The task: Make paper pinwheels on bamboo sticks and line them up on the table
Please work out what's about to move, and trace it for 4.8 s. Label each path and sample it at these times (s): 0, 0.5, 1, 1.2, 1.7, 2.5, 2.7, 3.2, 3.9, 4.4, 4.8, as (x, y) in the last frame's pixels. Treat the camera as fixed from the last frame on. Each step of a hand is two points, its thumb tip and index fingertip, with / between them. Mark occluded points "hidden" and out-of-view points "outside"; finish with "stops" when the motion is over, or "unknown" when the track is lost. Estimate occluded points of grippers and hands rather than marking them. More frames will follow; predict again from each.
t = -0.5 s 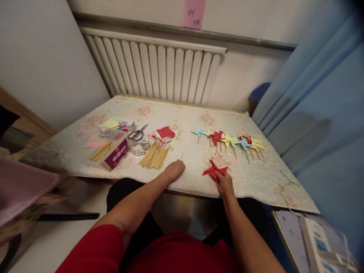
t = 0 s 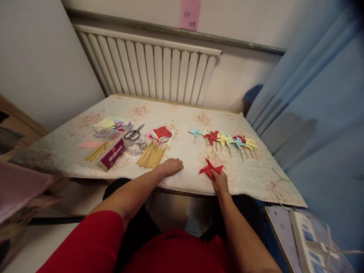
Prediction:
red paper pinwheel: (210, 168) (211, 169) (211, 169) (211, 169) (211, 169) (211, 169) (211, 169) (211, 169) (211, 169) (211, 169) (202, 175)
single bamboo stick: (181, 163) (185, 171) (182, 179) (182, 180) (182, 182) (178, 184) (178, 184) (178, 185) (178, 188) (177, 188) (176, 185)
left hand: (179, 168)/(179, 171) (189, 164)/(187, 165) (188, 168)/(186, 163) (188, 170)/(185, 164) (189, 171)/(186, 165) (185, 166)/(181, 169) (185, 166)/(182, 168) (185, 168)/(181, 170) (185, 168)/(185, 168) (185, 169)/(185, 168) (187, 171)/(186, 169)
right hand: (210, 169)/(212, 167) (210, 169)/(212, 168) (210, 170)/(212, 167) (210, 169)/(212, 167) (210, 169)/(212, 167) (210, 170)/(213, 168) (210, 170)/(213, 168) (210, 170)/(213, 168) (211, 170)/(213, 168) (211, 170)/(213, 167) (199, 175)/(201, 174)

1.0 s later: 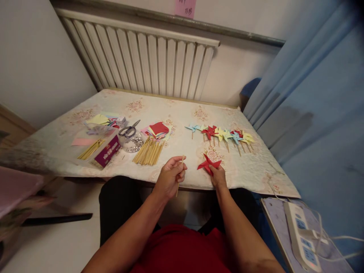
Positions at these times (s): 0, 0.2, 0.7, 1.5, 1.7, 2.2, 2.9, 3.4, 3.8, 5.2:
red paper pinwheel: (209, 165) (209, 165) (209, 165) (209, 164) (209, 165) (209, 164) (209, 165) (209, 164) (201, 171) (183, 176)
single bamboo stick: (180, 176) (180, 177) (180, 179) (177, 180) (176, 181) (176, 182) (176, 185) (175, 184) (174, 182) hidden
left hand: (186, 165)/(184, 159) (187, 166)/(183, 160) (187, 167)/(184, 161) (183, 162)/(179, 165) (183, 162)/(180, 165) (183, 164)/(179, 167) (183, 164)/(183, 164) (184, 165)/(183, 164) (185, 167)/(185, 165) (187, 178)/(184, 175)
right hand: (208, 165)/(210, 163) (208, 165)/(210, 162) (208, 165)/(210, 162) (208, 165)/(211, 163) (208, 165)/(211, 163) (208, 165)/(210, 163) (209, 165)/(210, 163) (209, 165)/(211, 163) (198, 171)/(200, 170) (192, 173)/(188, 175)

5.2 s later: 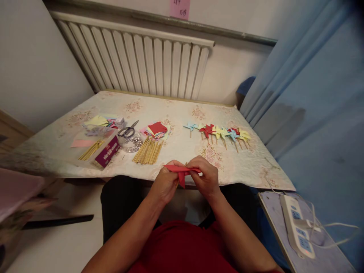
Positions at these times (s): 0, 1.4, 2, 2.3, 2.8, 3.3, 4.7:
red paper pinwheel: (182, 171) (182, 172) (188, 170) (187, 169) (187, 174) (191, 194) (194, 187)
left hand: (186, 174)/(183, 170) (185, 173)/(182, 171) (184, 171)/(183, 171) (184, 171)/(183, 170) (186, 174)/(184, 175) (188, 184)/(192, 189) (193, 184)/(190, 186)
right hand: (190, 168)/(187, 170) (189, 169)/(188, 171) (187, 169)/(190, 167) (186, 170)/(190, 165) (188, 173)/(190, 172) (195, 189)/(191, 188) (194, 183)/(193, 182)

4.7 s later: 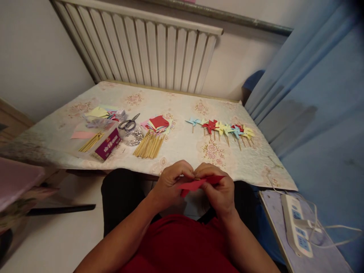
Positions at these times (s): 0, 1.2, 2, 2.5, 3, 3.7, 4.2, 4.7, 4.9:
red paper pinwheel: (196, 184) (190, 160) (189, 160) (189, 161) (192, 158) stops
left hand: (195, 181)/(192, 183) (188, 176)/(184, 176) (188, 174)/(183, 176) (189, 175)/(185, 177) (189, 179)/(186, 182) stops
right hand: (196, 180)/(196, 180) (199, 159)/(197, 162) (185, 173)/(186, 175) (185, 173)/(186, 177) (189, 171)/(190, 173) (194, 168)/(195, 168) (194, 167)/(196, 168) (193, 167)/(194, 168) (199, 163)/(197, 168)

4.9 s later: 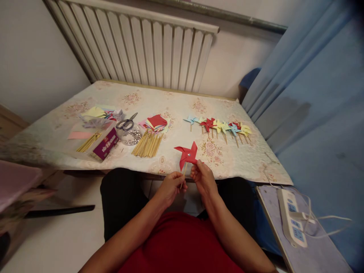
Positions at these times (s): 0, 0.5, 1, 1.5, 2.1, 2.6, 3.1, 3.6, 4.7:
red paper pinwheel: (189, 155) (189, 156) (189, 155) (188, 155) (181, 151) (184, 149) (190, 139) (184, 126) hidden
single bamboo stick: (184, 174) (184, 175) (185, 174) (184, 174) (181, 171) (185, 167) (193, 153) (185, 137) hidden
left hand: (188, 177)/(183, 180) (188, 178)/(184, 180) (188, 176)/(184, 180) (187, 175)/(183, 179) (183, 172)/(180, 175) (186, 168)/(184, 172) (172, 155)/(173, 158) stops
right hand: (197, 160)/(196, 165) (198, 161)/(200, 165) (200, 158)/(201, 162) (204, 155)/(203, 161) (180, 181)/(180, 182) (183, 176)/(184, 178) (192, 162)/(192, 163) (185, 145)/(185, 145) unknown

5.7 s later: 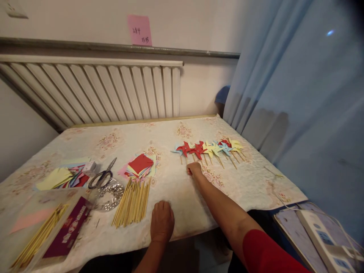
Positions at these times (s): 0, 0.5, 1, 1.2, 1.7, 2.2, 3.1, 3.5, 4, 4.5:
left hand: (168, 208)/(170, 211) (168, 208)/(170, 210) (169, 207)/(169, 210) (168, 207)/(169, 209) (168, 208)/(169, 209) (167, 212)/(170, 212) (148, 192)/(151, 193) (139, 173)/(141, 174) (143, 169)/(144, 169) (144, 169)/(144, 168)

